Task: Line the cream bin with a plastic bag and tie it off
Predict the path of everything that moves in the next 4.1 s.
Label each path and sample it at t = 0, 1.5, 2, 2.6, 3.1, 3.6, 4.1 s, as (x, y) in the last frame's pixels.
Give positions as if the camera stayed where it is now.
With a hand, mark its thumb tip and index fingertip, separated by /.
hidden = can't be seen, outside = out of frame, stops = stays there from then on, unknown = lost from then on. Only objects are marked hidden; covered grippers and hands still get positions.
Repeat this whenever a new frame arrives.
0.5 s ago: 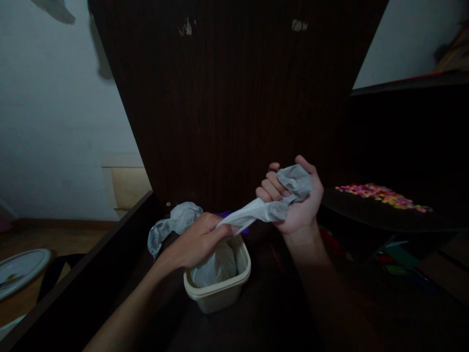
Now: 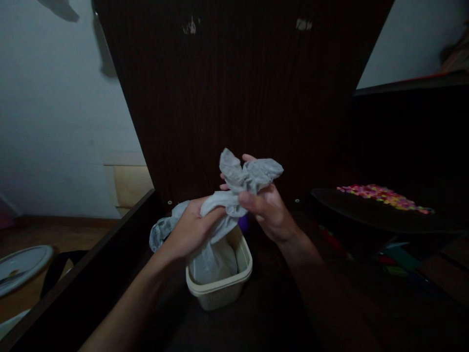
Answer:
white plastic bag: (228, 213) (241, 205) (242, 214) (235, 206) (221, 245) (224, 248) (223, 241)
left hand: (231, 209)/(229, 216) (246, 234)/(238, 246) (245, 226)/(238, 235) (236, 213)/(237, 214) (241, 224)/(239, 206) (238, 235)/(235, 236) (231, 221)/(227, 201)

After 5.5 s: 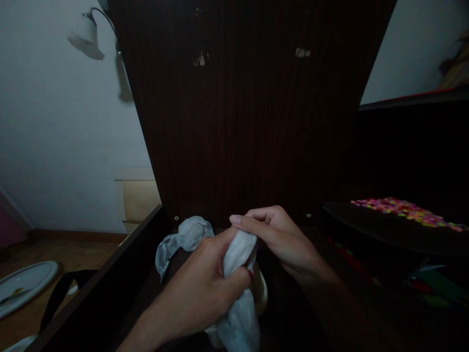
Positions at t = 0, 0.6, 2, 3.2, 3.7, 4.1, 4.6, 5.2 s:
white plastic bag: (239, 264) (227, 261) (226, 269) (231, 268) (230, 265) (229, 273) stops
left hand: (247, 267)/(256, 258) (214, 261)/(224, 251) (219, 232)/(215, 230) (235, 230)/(224, 217) (236, 223)/(234, 225) (237, 234)/(235, 245) (243, 255)/(242, 248) (233, 248)/(234, 248)
right hand: (229, 221)/(237, 235) (238, 239)/(233, 211) (229, 260)/(230, 230) (241, 244)/(240, 227) (249, 246)/(241, 231) (243, 249)/(232, 236) (242, 245)/(237, 227) (246, 242)/(237, 225)

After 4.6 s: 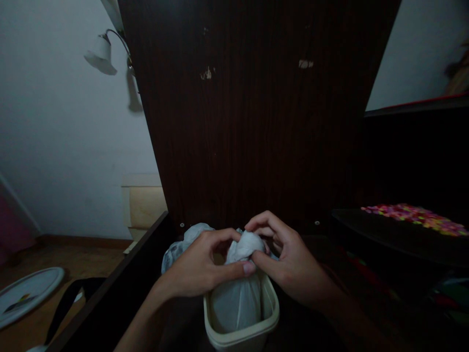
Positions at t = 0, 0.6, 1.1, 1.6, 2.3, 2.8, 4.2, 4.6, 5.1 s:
left hand: (253, 266)/(252, 258) (242, 258)/(244, 258) (239, 244)/(244, 244) (242, 266)/(239, 243) (240, 248)/(242, 235) (244, 256)/(243, 235) (241, 254)/(242, 246) (243, 252)/(240, 238) (243, 251)/(241, 233)
right hand: (252, 256)/(247, 236) (255, 252)/(246, 235) (252, 256)/(242, 239) (257, 252)/(239, 240) (252, 250)/(247, 231) (249, 249)/(251, 232) (255, 270)/(254, 251) (254, 258)/(253, 234) (249, 264)/(250, 235)

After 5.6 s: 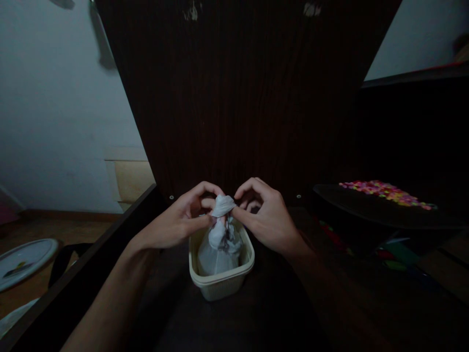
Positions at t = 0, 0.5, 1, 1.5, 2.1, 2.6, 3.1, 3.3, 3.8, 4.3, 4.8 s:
left hand: (224, 221)/(225, 200) (226, 200)/(224, 188) (228, 218)/(220, 218) (236, 235)/(235, 211) (233, 239)/(242, 212) (233, 226)/(240, 219) (239, 227)/(233, 221) (242, 232)/(239, 229) (236, 226)/(234, 230) (232, 213)/(211, 202) (180, 278)/(190, 209)
right hand: (233, 207)/(236, 201) (215, 221)/(223, 206) (244, 199)/(241, 202) (234, 219)/(247, 209) (258, 195)/(255, 188) (248, 199)/(243, 197) (246, 195)/(245, 191) (244, 194)/(245, 190) (265, 173)/(267, 169) (219, 234)/(217, 207) (229, 217)/(221, 221)

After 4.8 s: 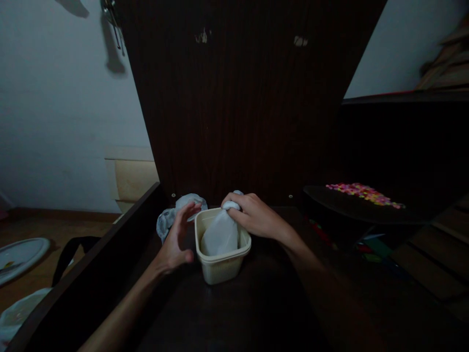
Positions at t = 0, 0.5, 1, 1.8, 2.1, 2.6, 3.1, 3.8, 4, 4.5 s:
white plastic bag: (221, 233) (226, 201) (272, 186) (272, 203) (269, 203) (275, 205) stops
cream bin: (222, 254) (223, 251) (223, 245) (223, 245) (222, 245) (200, 229) (191, 224) (187, 220) stops
purple cloth: (242, 209) (242, 209) (242, 209) (242, 209) (242, 209) (242, 209) (232, 212) (228, 210) stops
left hand: (191, 256)/(195, 203) (222, 272)/(204, 216) (221, 272)/(206, 220) (221, 271)/(207, 219) (220, 272)/(207, 220) (206, 254)/(185, 211) (195, 249)/(172, 209) (192, 243)/(169, 207) stops
right hand: (230, 210)/(223, 213) (252, 155)/(250, 155) (287, 155)/(286, 154) (276, 198)/(278, 192) (275, 203)/(277, 205) (245, 215)/(243, 212) (237, 225)/(237, 219) (233, 218)/(233, 211) (230, 222)/(232, 212) (230, 215)/(233, 211)

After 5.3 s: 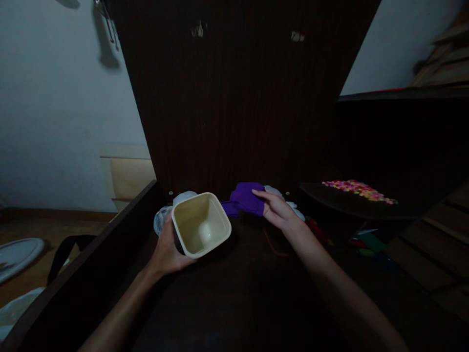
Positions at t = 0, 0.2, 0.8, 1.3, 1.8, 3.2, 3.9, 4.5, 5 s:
cream bin: (201, 226) (206, 227) (223, 240) (227, 243) (227, 242) (225, 244) (227, 244) stops
purple cloth: (248, 198) hidden (227, 285) (220, 264) hidden (214, 273) (219, 275) (223, 276) (228, 264)
left hand: (200, 250)/(181, 208) (207, 251)/(190, 209) (218, 265)/(209, 225) (220, 271)/(209, 227) (223, 267)/(208, 229) (220, 267)/(208, 229) (222, 270)/(212, 235) (223, 272)/(212, 227) (222, 267)/(213, 228)
right hand: (250, 191)/(247, 189) (247, 205)/(243, 191) (225, 256)/(217, 247) (226, 336)/(207, 262) (202, 315)/(205, 273) outside/(205, 271) (201, 324)/(201, 277) (214, 336)/(216, 264) (224, 331)/(224, 258)

